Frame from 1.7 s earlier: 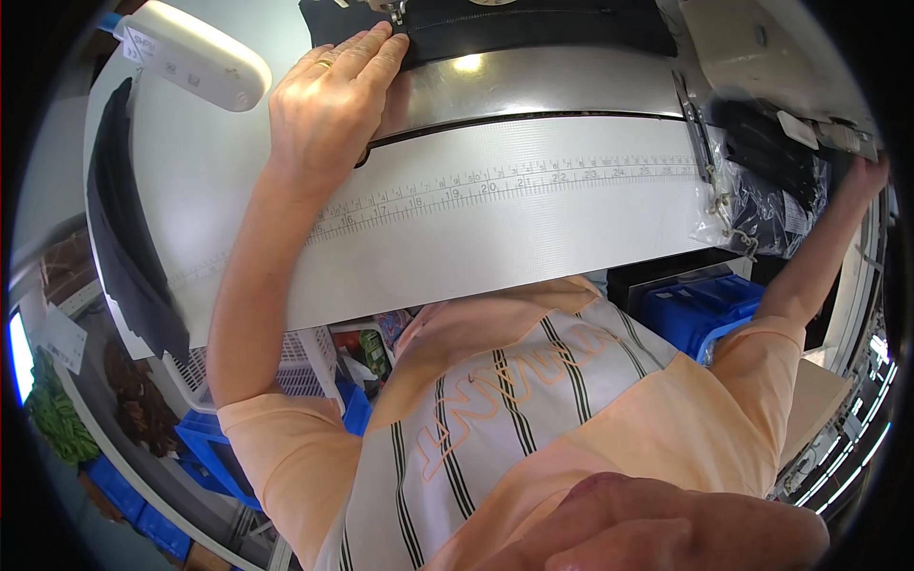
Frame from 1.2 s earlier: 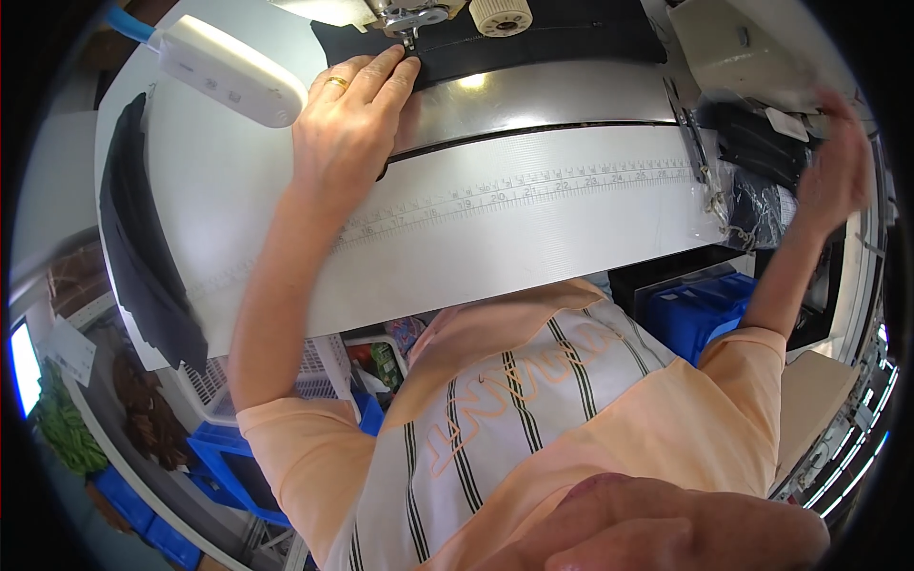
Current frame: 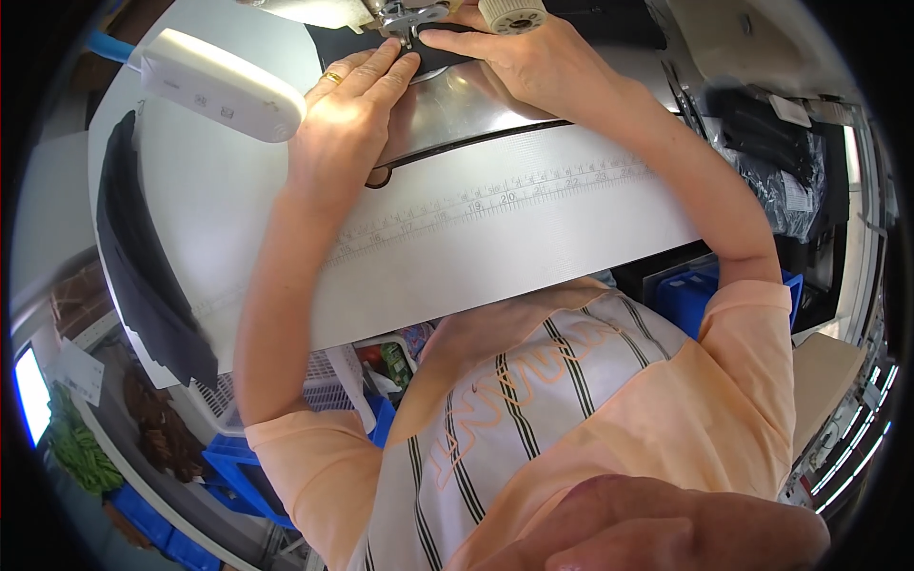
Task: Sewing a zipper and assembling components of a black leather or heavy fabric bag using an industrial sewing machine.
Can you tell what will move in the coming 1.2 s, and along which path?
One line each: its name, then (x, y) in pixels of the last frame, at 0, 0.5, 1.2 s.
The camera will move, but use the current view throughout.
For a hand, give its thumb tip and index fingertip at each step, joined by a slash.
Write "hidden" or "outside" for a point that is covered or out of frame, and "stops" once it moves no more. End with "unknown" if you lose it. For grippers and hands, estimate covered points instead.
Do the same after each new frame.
black fabric panel with zipper: (483, 26) (476, 30) (522, 144)
left hand: (386, 84)/(411, 55) (396, 79)/(406, 52) (431, 128)/(405, 77)
right hand: (466, 69)/(448, 48) (491, 56)/(465, 28) (510, 269)/(517, 240)

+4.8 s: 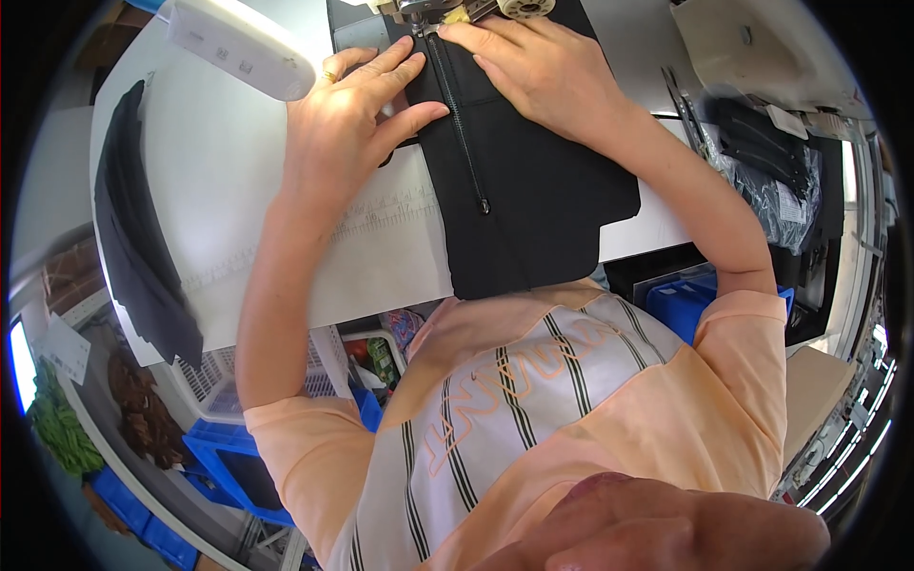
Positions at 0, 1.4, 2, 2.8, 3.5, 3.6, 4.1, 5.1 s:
black fabric panel with zipper: (514, 136) (534, 136) (513, 147) (521, 136) (519, 127) (519, 124) (507, 91) (482, 58)
left hand: (432, 111)/(414, 63) (488, 201)/(464, 187) (451, 264)/(488, 219) (482, 291)/(459, 249) (434, 149)/(427, 117) (433, 146)/(425, 114) (421, 105)/(415, 76) (431, 99)/(424, 66)
right hand: (488, 65)/(454, 25) (549, 272)/(541, 217) (508, 109)/(467, 91) (521, 225)/(478, 206) (526, 227)/(485, 209) (526, 224)/(483, 206) (514, 182)/(472, 164) (497, 72)/(479, 61)

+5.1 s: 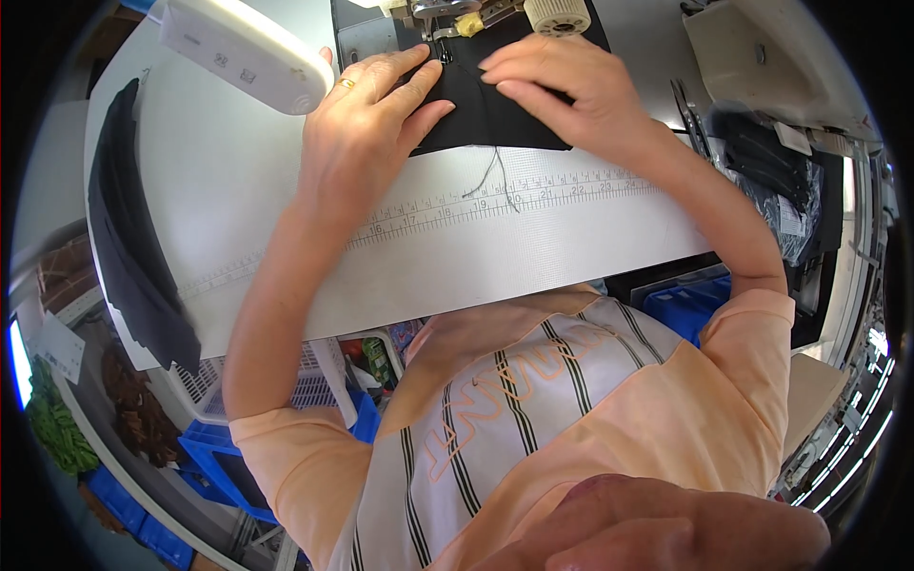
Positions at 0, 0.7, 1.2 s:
black fabric panel with zipper: (493, 64) (484, 45) (494, 41)
left hand: (438, 105)/(432, 70) (438, 95)/(433, 64) (430, 86)/(427, 55)
right hand: (507, 80)/(489, 67) (478, 75)/(456, 51) unknown

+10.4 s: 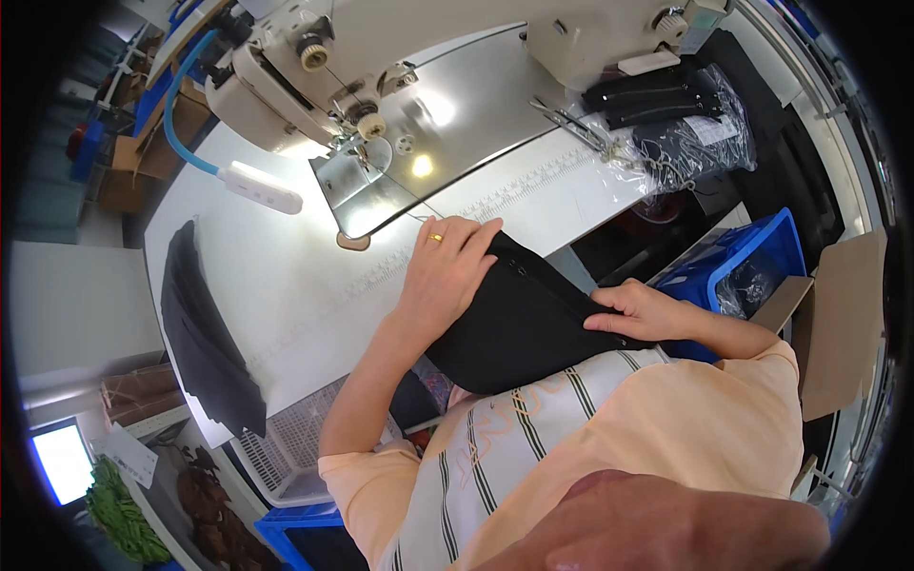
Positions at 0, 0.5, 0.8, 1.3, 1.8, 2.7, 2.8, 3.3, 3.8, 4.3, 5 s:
black fabric panel with zipper: (526, 317) (501, 323) (497, 318) (420, 270) (418, 260) (398, 555) (382, 547) (382, 547) hidden hidden hidden
metal thread snips: (568, 124) (499, 187) (418, 227) (531, 114) hidden hidden hidden hidden (545, 116) stops
plain black fabric panel: (203, 335) (203, 335) (203, 335) (203, 335) (203, 335) (209, 348) (210, 349) (213, 356) (243, 316) (264, 283) (266, 277)
left hand: (485, 261)/(496, 227) (447, 310)/(452, 292) (451, 309)/(454, 291) (325, 304)/(323, 303) (345, 260)/(334, 238) outside (397, 561)/(390, 561) (220, 337)/(207, 342) (272, 331)/(263, 314) (304, 233)/(292, 228) (337, 236)/(328, 229)
right hand: (587, 325)/(608, 314) (532, 172)/(520, 160) (440, 233)/(434, 209) (541, 115)/(531, 89) (486, 148)/(467, 127) (480, 135)/(464, 125) (484, 136)/(467, 127) (490, 147)/(478, 139) (489, 184)/(475, 167) (729, 72)/(731, 67) (737, 67)/(731, 57)

